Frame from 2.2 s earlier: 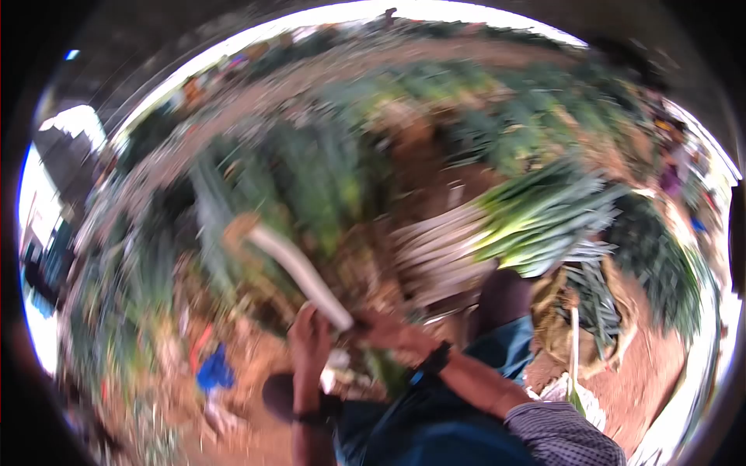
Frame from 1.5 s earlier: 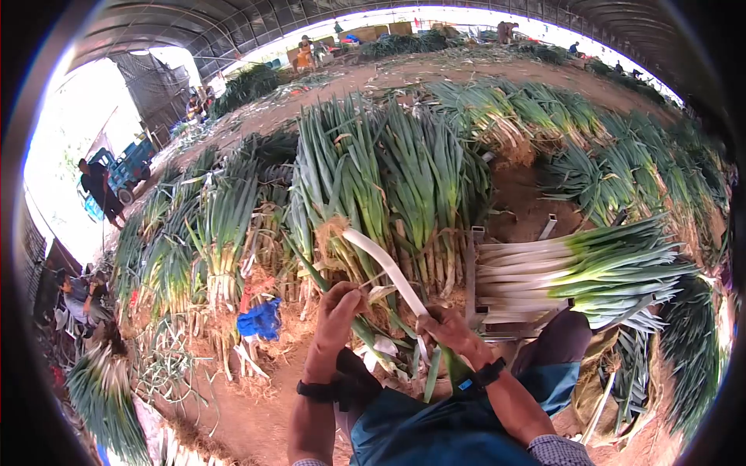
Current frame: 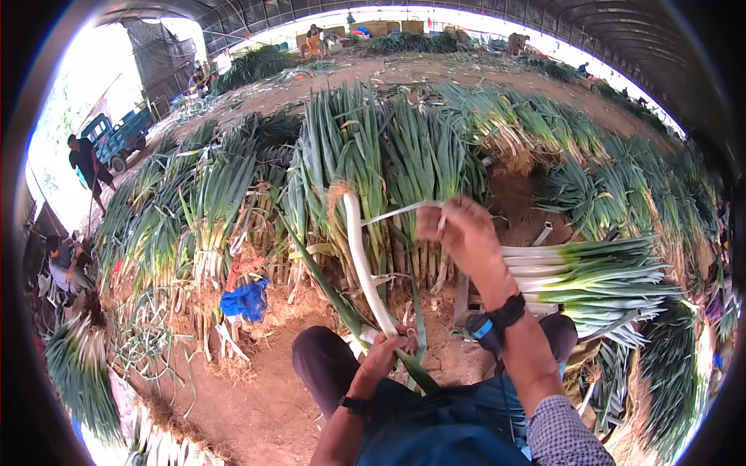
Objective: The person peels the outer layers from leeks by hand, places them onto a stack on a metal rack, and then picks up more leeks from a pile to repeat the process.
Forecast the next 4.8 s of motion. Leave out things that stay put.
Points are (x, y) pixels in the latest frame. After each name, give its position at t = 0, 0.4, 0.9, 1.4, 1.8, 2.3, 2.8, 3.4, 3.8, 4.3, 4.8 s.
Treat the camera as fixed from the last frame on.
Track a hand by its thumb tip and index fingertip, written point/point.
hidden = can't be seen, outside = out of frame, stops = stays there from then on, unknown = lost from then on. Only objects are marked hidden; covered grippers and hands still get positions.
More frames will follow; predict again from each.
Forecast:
leek with long white stalk: (393, 336) (392, 340) (402, 316) (361, 298) (341, 77) (406, 244) (395, 255) (396, 251) (398, 245) (423, 235) (439, 227)
left hand: (406, 339)/(411, 331) (404, 337)/(405, 338) (398, 353)/(396, 346) (229, 271)/(222, 223) (230, 242)/(210, 229) (389, 326)/(386, 327) (387, 340)/(385, 348) (384, 338)/(386, 346) (374, 330)/(381, 335) (380, 327)/(386, 330) (395, 328)/(406, 329)
right hand: (449, 206)/(443, 206) (488, 150)/(484, 151) (385, 307)/(386, 307) (332, 318)/(336, 308) (344, 71)/(341, 54) (399, 241)/(399, 249) (382, 253)/(391, 255) (387, 253)/(388, 256) (390, 243)/(388, 245) (411, 229)/(414, 241) (429, 232)/(421, 232)

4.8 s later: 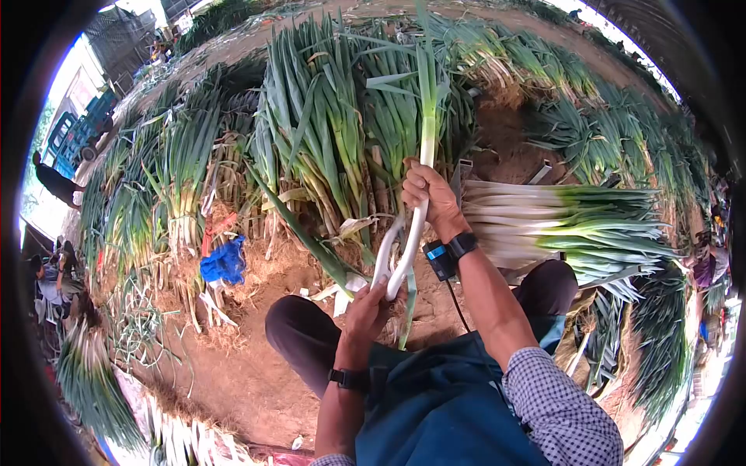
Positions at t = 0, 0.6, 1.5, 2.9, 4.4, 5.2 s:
leek with long white stalk: (427, 157) (450, 139) (649, 164) (590, 177) (581, 181) (581, 181)
left hand: (382, 276)/(395, 276) (336, 283)/(336, 269) (447, 248)/(441, 269) (478, 179)/(475, 185) (522, 202)/(520, 199) (518, 209)/(519, 204)
right hand: (415, 163)/(406, 163) (424, 151)/(423, 155) (680, 119)/(664, 99) (584, 194)/(583, 180) (568, 211)/(570, 205) (566, 219)/(570, 206)

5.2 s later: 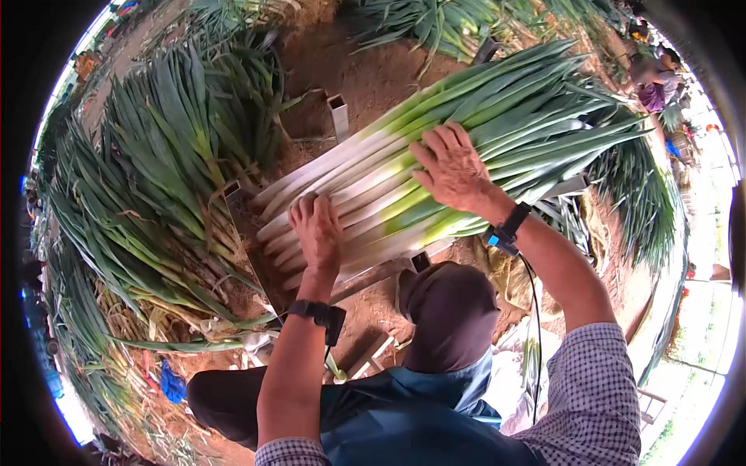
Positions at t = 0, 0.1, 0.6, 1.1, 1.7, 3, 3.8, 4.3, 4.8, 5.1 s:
leek with fanned green leaves: hidden hidden hidden hidden hidden (194, 175) (158, 340) (123, 354) (144, 336) (145, 348)
long loose green leek leaf: (175, 346) (175, 346) (175, 346) (175, 346) (231, 318) (298, 348) (298, 348) hidden hidden hidden
left hand: (332, 205)/(329, 198) (330, 200)/(328, 194) (305, 209)/(306, 205) (183, 333)/(196, 332) (279, 316)/(276, 318) (231, 273)/(228, 275) (245, 451)/(242, 444) (188, 399)/(203, 396) (201, 372)/(218, 360) (190, 396)/(208, 393)
right hand: (418, 174)/(417, 147) (414, 168)/(414, 142) (414, 162)/(409, 139) (414, 163)/(409, 137) (413, 162)/(407, 135) (414, 166)/(411, 135) (147, 276)/(155, 279) (125, 372)/(130, 353) (128, 367)/(144, 350) (222, 366)/(240, 345)

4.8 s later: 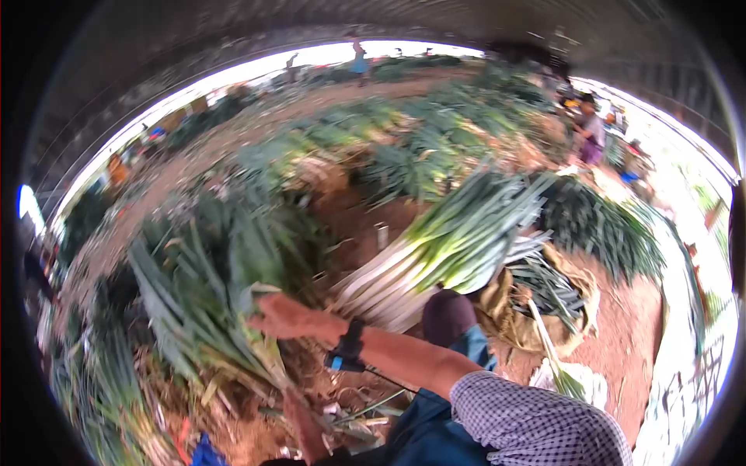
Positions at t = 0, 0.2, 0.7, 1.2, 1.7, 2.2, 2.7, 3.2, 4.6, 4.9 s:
leek with fanned green leaves: (254, 332) (249, 344) (276, 322) (261, 315) (271, 255) (269, 275) (211, 287) (262, 332) (272, 316) (268, 320)
left hand: (282, 391)/(296, 389) (275, 394)/(292, 396) (323, 392)/(329, 391) (312, 392)/(313, 388) (294, 409)/(301, 413) (294, 380)/(281, 377) (276, 376)/(283, 382) (317, 398)/(324, 407) (314, 399)/(316, 400) (270, 343)/(280, 343)
right hand: (251, 326)/(271, 319) (311, 372)/(327, 360) (255, 328)/(264, 324) (265, 326)/(254, 311) (254, 251)/(250, 236) (253, 234)/(254, 235) (270, 358)/(270, 347) (228, 293)/(229, 298) (262, 298)/(257, 292) (263, 317)/(259, 306)

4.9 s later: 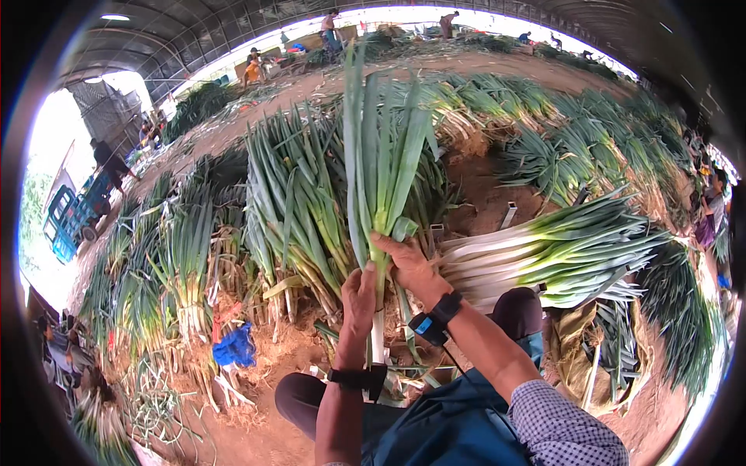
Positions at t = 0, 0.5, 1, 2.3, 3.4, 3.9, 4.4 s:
leek with fanned green leaves: (379, 247) (388, 251) (396, 250) (410, 257) (359, 251) (370, 254) (369, 256)
left hand: (371, 269)/(379, 273) (380, 275)/(390, 274) (375, 270)/(383, 273) (386, 281)/(392, 279) (309, 292)/(292, 275) (334, 273)/(337, 266) (321, 290)/(321, 291)
right hand: (375, 243)/(375, 231) (389, 235)/(378, 227) (384, 233)/(384, 234) (401, 243)/(400, 242) (397, 201)/(381, 193) (411, 206)/(394, 198) (412, 205)/(394, 195)

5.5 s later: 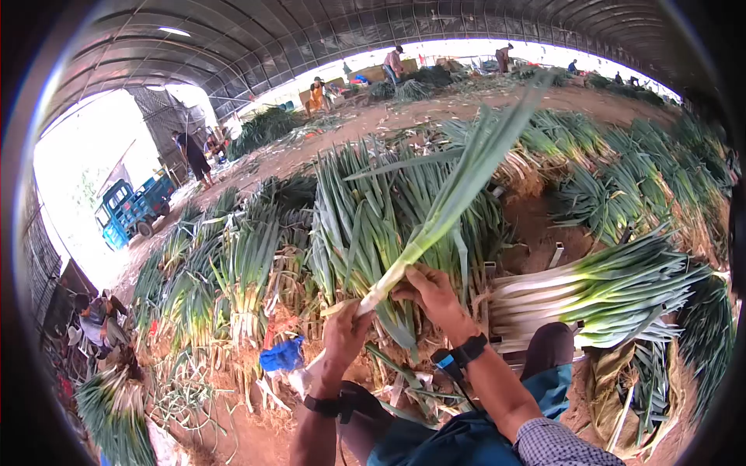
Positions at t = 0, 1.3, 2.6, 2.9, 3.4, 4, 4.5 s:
leek with fanned green leaves: (411, 253) (430, 276) (471, 276) (459, 290) (495, 257) (485, 270) (475, 276)
left hand: (373, 315)/(362, 307) (387, 323)/(378, 314) (452, 289)/(451, 292) (431, 305)/(429, 307) (387, 320)/(378, 316) (465, 300)/(459, 312) (434, 302)/(441, 305)
right hand: (411, 269)/(398, 271) (398, 312)/(401, 308) (466, 270)/(463, 268) (454, 281)/(452, 278) (484, 250)/(481, 253) (478, 261)/(476, 263) (469, 275)/(469, 263)

